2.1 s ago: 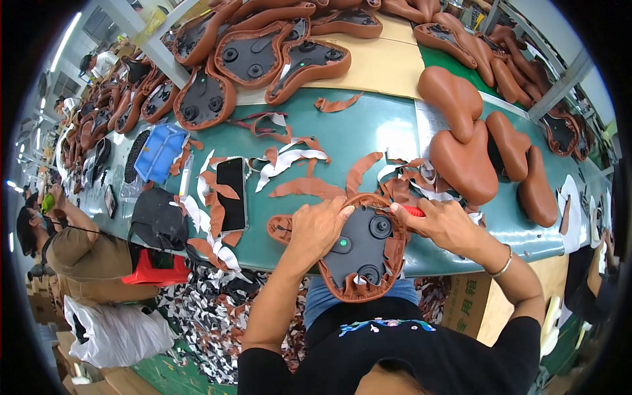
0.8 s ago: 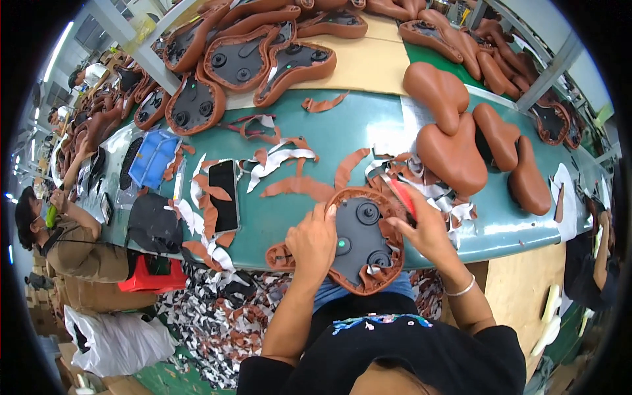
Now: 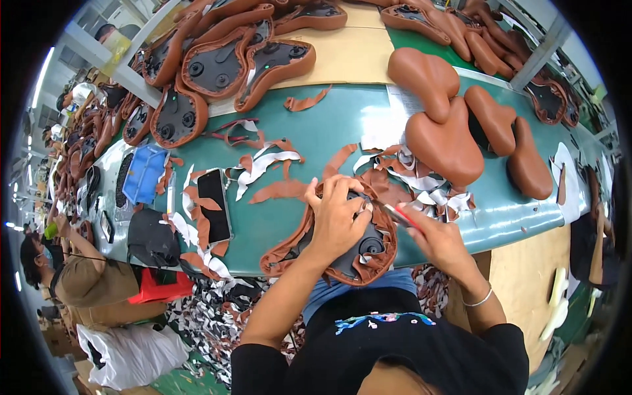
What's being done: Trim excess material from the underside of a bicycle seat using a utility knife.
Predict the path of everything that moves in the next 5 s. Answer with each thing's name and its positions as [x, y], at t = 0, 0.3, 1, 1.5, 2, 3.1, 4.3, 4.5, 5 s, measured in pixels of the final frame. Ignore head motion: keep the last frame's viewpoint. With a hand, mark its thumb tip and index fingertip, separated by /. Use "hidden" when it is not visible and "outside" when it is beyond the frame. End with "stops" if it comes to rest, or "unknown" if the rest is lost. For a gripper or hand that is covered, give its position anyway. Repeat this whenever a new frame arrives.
red utility knife: [403, 216] [402, 244] [413, 228] [424, 261] [445, 110] [459, 172] [407, 205] [361, 192] [403, 179]
brown bicycle seat: [346, 239] [345, 235] [369, 258] [361, 246] [232, 0] stops
brown bicycle seat: [425, 79] [425, 79] [425, 79] [425, 79] [429, 71] [344, 116] [335, 243] [333, 246] [348, 240]
brown leather strip: [369, 200] [349, 207] [365, 222] [258, 121] [285, 99] hidden [298, 99] stops
left hand: [368, 210]/[361, 211] [330, 188]/[327, 194] [341, 216]/[335, 204] [277, 157]/[288, 158] [279, 99]/[290, 96] [292, 102]/[292, 98] [305, 220]/[291, 207] [302, 233]/[284, 218] [372, 224]/[363, 200]
right hand: [413, 235]/[406, 206] [424, 256]/[410, 230] [440, 246]/[420, 220] [428, 275]/[436, 248] [443, 124]/[455, 103] [450, 184]/[452, 166] [400, 230]/[415, 193] [379, 223]/[374, 189] [397, 202]/[398, 177]

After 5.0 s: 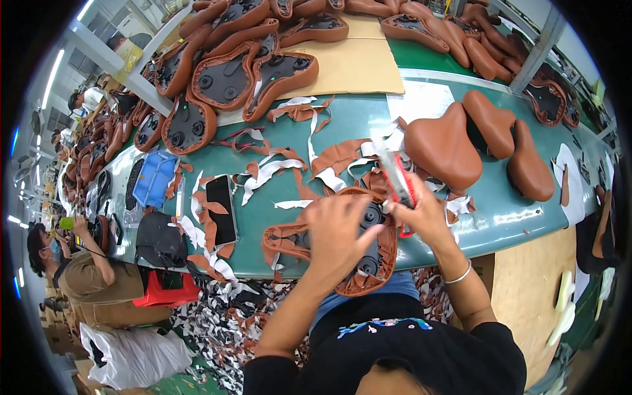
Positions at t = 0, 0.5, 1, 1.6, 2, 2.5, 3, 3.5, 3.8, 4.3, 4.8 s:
red utility knife: [398, 183] [395, 216] [401, 213] [382, 206] [404, 236] [432, 259] [446, 54] [409, 31] [442, 48] [415, 198] [405, 247]
brown bicycle seat: [346, 244] [349, 246] [348, 222] [363, 259] [358, 265] [355, 253] [239, 11] stops
brown bicycle seat: [415, 31] [415, 31] [415, 31] [415, 31] [415, 31] [415, 31] [415, 31] [409, 28] [401, 35] [345, 223] [341, 231]
left hand: [369, 227]/[359, 204] [367, 199]/[364, 203] [359, 197]/[351, 200] [314, 196]/[334, 217] [363, 212]/[348, 218] [322, 214]/[317, 203] [366, 191]/[363, 182] [372, 160]/[365, 163] [352, 146]/[356, 148] [324, 191]/[324, 187] [320, 201]/[314, 200]
right hand: [392, 205]/[393, 181] [420, 243]/[404, 215] [418, 235]/[404, 209] [409, 209]/[382, 201] [435, 252]/[414, 230] [421, 270]/[433, 242] [432, 59]/[436, 57] [405, 31]/[407, 32] [434, 54]/[433, 56] [414, 212]/[412, 185] [413, 269]/[413, 238]

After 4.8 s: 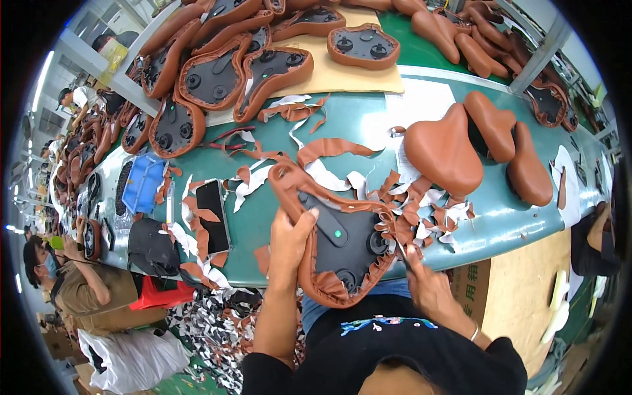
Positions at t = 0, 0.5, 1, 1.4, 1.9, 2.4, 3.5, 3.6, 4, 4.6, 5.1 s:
red utility knife: [403, 255] [434, 170] [393, 239] [393, 228] [387, 200] [428, 226] [411, 210] [438, 176] [450, 152] [400, 172] [468, 225]
brown bicycle seat: [338, 242] [337, 264] [341, 264] [341, 257] [364, 251] [373, 248] [363, 238] [358, 234] [335, 198] [331, 204] [329, 183]
left hand: [316, 211]/[309, 208] [283, 247]/[265, 249] [367, 236]/[354, 245] [356, 218]/[360, 199] [291, 212]/[324, 209] [175, 221]/[159, 206] [360, 267]/[331, 248] [344, 262]/[318, 234] [316, 212]/[309, 193] [384, 226]/[356, 186] [350, 242]/[310, 214]
right hand: [411, 277]/[412, 247] [424, 187]/[431, 154] [419, 262]/[407, 235] [413, 250]/[403, 222] [410, 199]/[385, 180] [448, 247]/[429, 221] [409, 232]/[419, 197] [433, 195]/[443, 166] [432, 179]/[434, 154] [385, 192]/[379, 164] [456, 245]/[454, 223]

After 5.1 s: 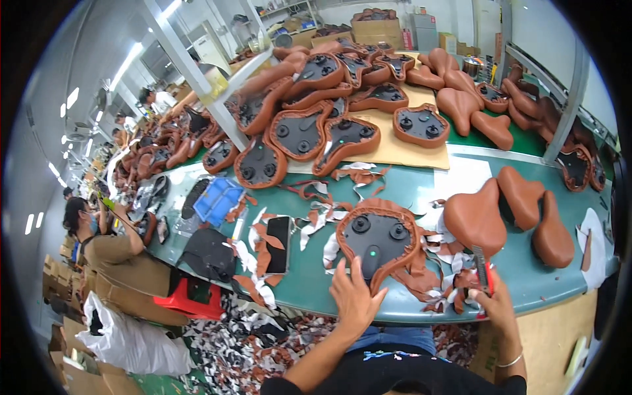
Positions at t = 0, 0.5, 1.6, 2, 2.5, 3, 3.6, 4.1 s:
red utility knife: [484, 278] [436, 263] [454, 121] [481, 113] [497, 215] [454, 260] [419, 263] [421, 305]
brown bicycle seat: [377, 240] [310, 159] [334, 171] [350, 151] [344, 112] stops
brown bicycle seat: [457, 106] [457, 106] [447, 104] [456, 104] [456, 160] [389, 281] [364, 274] [358, 286]
left hand: [386, 288]/[359, 258] [313, 176]/[297, 167] [269, 140]/[263, 138] [336, 173]/[334, 148] [379, 146]/[384, 160] [381, 254]/[376, 250] [355, 245]/[348, 248] [341, 263]/[338, 267]
right hand: [472, 294]/[473, 277] [429, 278]/[435, 264] [446, 130]/[459, 127] [467, 117]/[467, 114] [482, 230]/[481, 217] [445, 269]/[450, 263] [436, 278]/[425, 255] [429, 324]/[426, 300]

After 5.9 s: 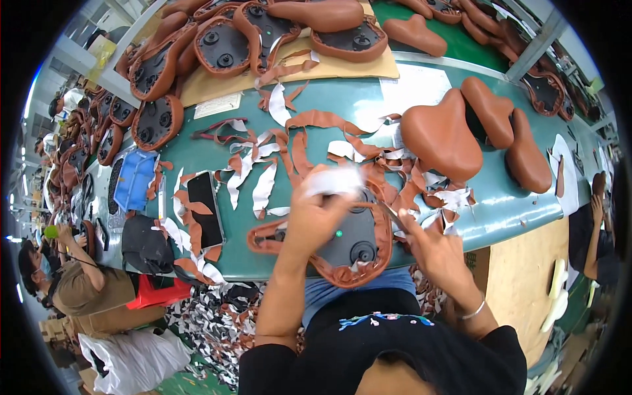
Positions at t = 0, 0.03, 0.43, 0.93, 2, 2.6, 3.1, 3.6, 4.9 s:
red utility knife: [399, 221] [402, 211] [400, 213] [427, 225] [411, 286] [473, 173] [442, 160] [259, 218] [287, 252]
brown bicycle seat: [341, 239] [346, 236] [344, 223] [364, 251] [370, 245] [206, 7] stops
red-handled pliers: [221, 130] [221, 130] [221, 130] [221, 130] [221, 130] [221, 130] [221, 130] [221, 130] [317, 226]
bunch of brown and white leather scraps: [301, 158] [301, 158] [301, 158] [301, 158] [301, 158] [301, 158] [357, 222] hidden hidden
left hand: [344, 194]/[343, 181] [365, 197]/[357, 183] [299, 164]/[302, 150] [134, 276]/[148, 263] [145, 305]/[124, 286] [220, 102]/[224, 111] [415, 265]/[411, 247] [257, 222]/[269, 211] [295, 275]/[292, 252]
right hand: [417, 241]/[407, 209] [416, 234]/[407, 201] [424, 232]/[409, 208] [444, 242]/[416, 222] [410, 304]/[419, 272] [451, 188]/[466, 165] [428, 173]/[435, 151] [234, 159]/[229, 140] [334, 246]/[334, 229]

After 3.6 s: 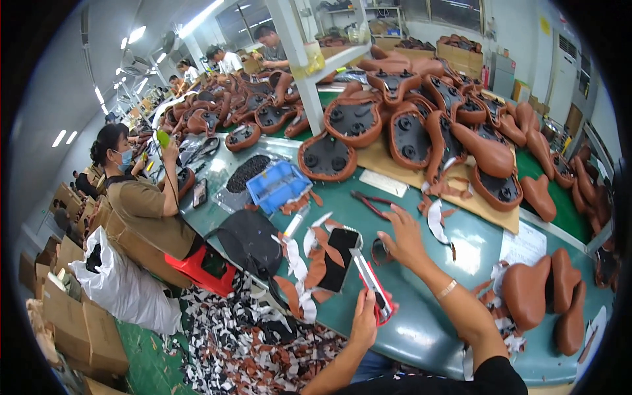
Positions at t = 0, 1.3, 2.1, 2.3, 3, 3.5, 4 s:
red utility knife: [375, 289] [388, 326] [364, 301] [369, 297] [464, 277] [460, 283] [456, 284]
red-handled pliers: [372, 202] [424, 318] [324, 201] [320, 181] [410, 237] stops
brown bicycle seat: [327, 157] [327, 157] [327, 157] [327, 157] [324, 155] [341, 127] [386, 157]
brown bicycle seat: [353, 118] [353, 118] [353, 118] [353, 118] [353, 118] [369, 97] [401, 98]
left hand: [374, 292]/[384, 289] [386, 346]/[388, 328] [371, 312]/[367, 302] [376, 313]/[371, 300] [356, 183]/[339, 158] [381, 128]/[363, 117] [396, 165]/[392, 137]
right hand: [384, 235]/[387, 217] [429, 337]/[437, 325] [328, 213]/[332, 207] [327, 199]/[334, 195] [457, 286]/[455, 280] [452, 289]/[452, 290] [449, 295]/[453, 289]

